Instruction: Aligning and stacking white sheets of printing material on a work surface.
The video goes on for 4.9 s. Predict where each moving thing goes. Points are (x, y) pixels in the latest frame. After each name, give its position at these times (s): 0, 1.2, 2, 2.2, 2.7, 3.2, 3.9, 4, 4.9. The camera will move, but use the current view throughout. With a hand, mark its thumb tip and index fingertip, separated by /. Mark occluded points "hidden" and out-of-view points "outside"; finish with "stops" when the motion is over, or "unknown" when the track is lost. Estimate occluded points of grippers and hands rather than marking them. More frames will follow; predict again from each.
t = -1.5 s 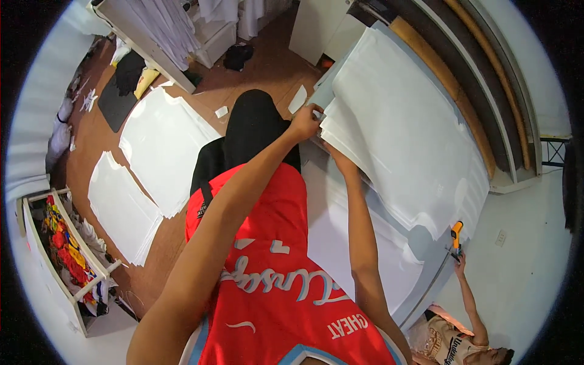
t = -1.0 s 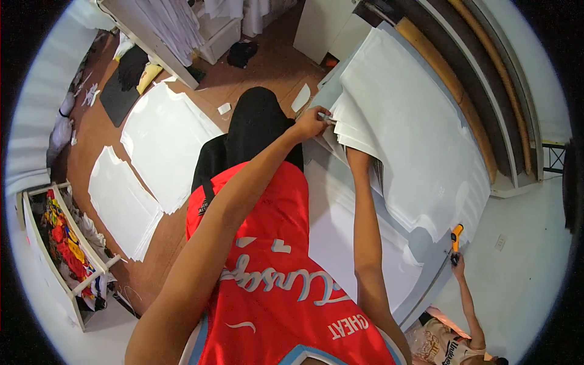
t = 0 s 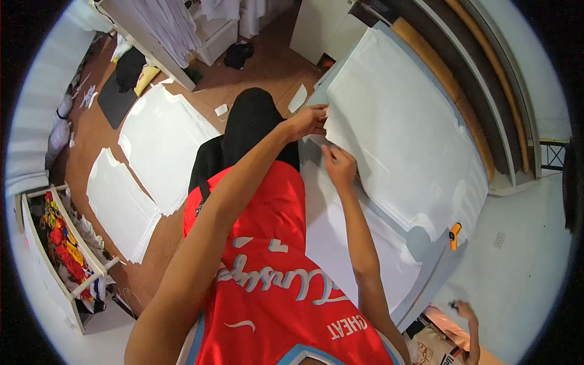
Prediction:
left hand: (328, 110)/(331, 106) (322, 100)/(331, 110) (316, 115)/(316, 119) (325, 128)/(318, 115) (322, 133)/(312, 117) (323, 131)/(327, 107) (322, 140)/(325, 121) (320, 136)/(324, 126) (320, 133)/(323, 129)
right hand: (324, 152)/(328, 148) (334, 140)/(341, 131) (312, 160)/(311, 157) (326, 158)/(325, 154) (333, 164)/(349, 153) (338, 145)/(359, 132) stops

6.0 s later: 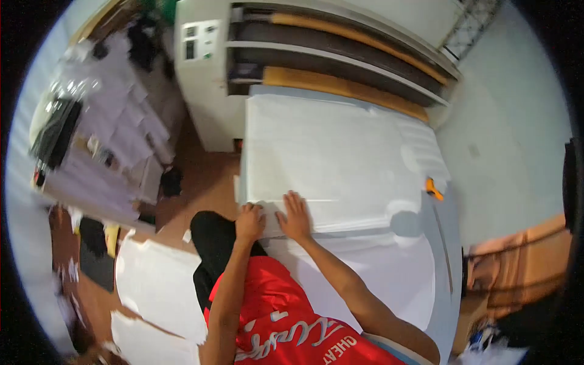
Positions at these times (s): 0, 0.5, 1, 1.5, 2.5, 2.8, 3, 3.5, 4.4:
left hand: (263, 216)/(260, 208) (261, 219)/(258, 210) (265, 218)/(262, 210) (275, 209)/(270, 204) (264, 226)/(256, 218) (221, 258)/(218, 257) (194, 313)/(196, 313) outside outside
right hand: (278, 212)/(287, 196) (274, 215)/(285, 197) (277, 215)/(290, 192) (288, 202)/(300, 183) (280, 184)/(293, 183) (222, 183)/(236, 177) (180, 244)/(192, 234) (184, 290)/(184, 280) outside

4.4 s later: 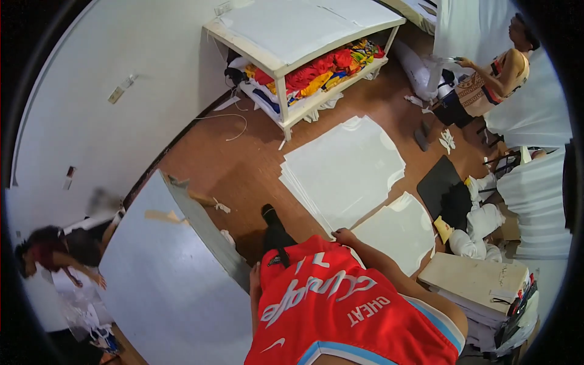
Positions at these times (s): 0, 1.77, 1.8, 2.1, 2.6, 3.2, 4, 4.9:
left hand: (259, 261)/(262, 261) (286, 60)/(285, 56) (286, 58)/(285, 55) (283, 54)/(281, 49) (286, 66)/(289, 62) (280, 53)/(278, 45) (285, 61)/(285, 60) (287, 69)/(290, 64)
right hand: (329, 233)/(334, 237) (292, 54)/(301, 45) (291, 54)/(301, 44) (300, 42)/(301, 38) (303, 52)/(300, 44) (299, 53)/(298, 46) (299, 48)/(310, 34) (302, 49)/(305, 41)

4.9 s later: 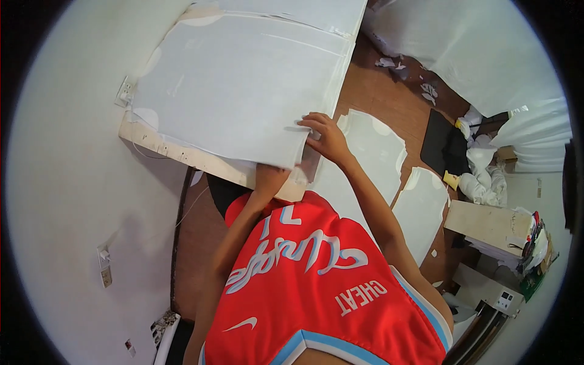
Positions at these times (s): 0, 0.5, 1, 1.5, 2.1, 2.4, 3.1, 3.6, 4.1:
left hand: (292, 168)/(289, 157) (298, 180)/(295, 165) (284, 156)/(280, 146) (283, 157)/(276, 151) (294, 168)/(290, 157) (281, 150)/(278, 136) (279, 166)/(276, 164) (279, 177)/(275, 174) (291, 169)/(287, 166)
right hand: (303, 140)/(300, 123) (306, 129)/(306, 121) (313, 152)/(318, 139) (298, 160)/(291, 143) (288, 138)/(293, 127) (303, 139)/(316, 146) (296, 160)/(289, 144) (300, 155)/(288, 145) (296, 139)/(294, 130)

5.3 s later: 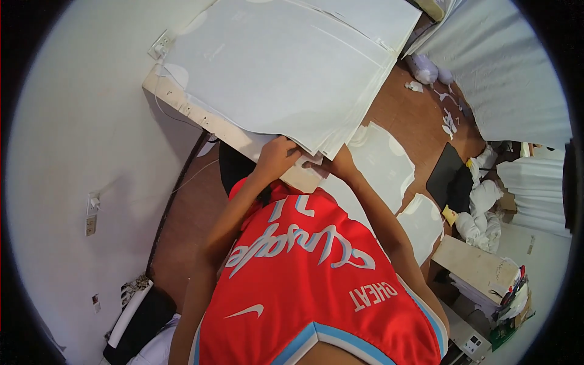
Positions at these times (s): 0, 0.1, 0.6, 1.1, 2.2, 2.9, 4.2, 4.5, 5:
left hand: (300, 151)/(299, 145) (301, 151)/(299, 147) (309, 162)/(309, 148) (305, 148)/(306, 134) (312, 164)/(311, 153) (311, 148)/(312, 129) (313, 166)/(317, 157) (308, 150)/(308, 138) (315, 144)/(316, 141)
right hand: (312, 163)/(312, 138) (314, 159)/(314, 137) (309, 134)/(322, 128) (332, 153)/(335, 153) (323, 131)/(324, 123) (349, 139)/(350, 137) (326, 129)/(323, 120) (331, 139)/(336, 132) (329, 158)/(326, 149)

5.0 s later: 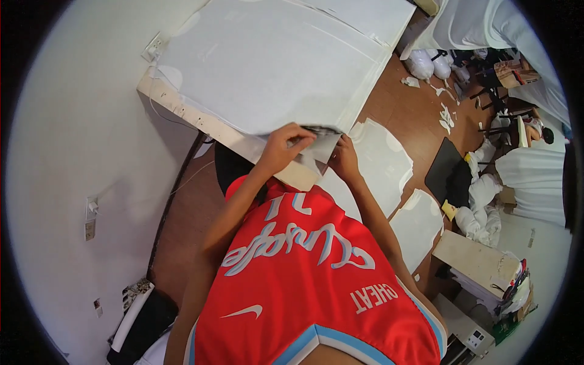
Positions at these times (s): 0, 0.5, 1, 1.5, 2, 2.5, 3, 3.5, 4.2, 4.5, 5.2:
stack of white fabric shirt panels: (268, 62) (269, 62) (268, 65) (270, 63) (270, 66) (271, 61) (271, 58) (280, 67) (276, 68) stops
left hand: (310, 142)/(310, 139) (309, 164)/(310, 153) (306, 148)/(306, 131) (303, 133)/(305, 117) (312, 176)/(313, 172) (305, 157)/(308, 152) (307, 132)/(308, 117) (303, 163)/(308, 155) (304, 168)/(307, 141) unknown
right hand: (324, 156)/(321, 146) (321, 128)/(320, 120) (338, 145)/(340, 142) (325, 161)/(328, 153) (329, 143)/(323, 129) (320, 130)/(323, 124) (319, 168)/(321, 165) (317, 161)/(321, 153) (334, 135)/(347, 130) (335, 134)/(350, 130) (321, 152)/(324, 149)

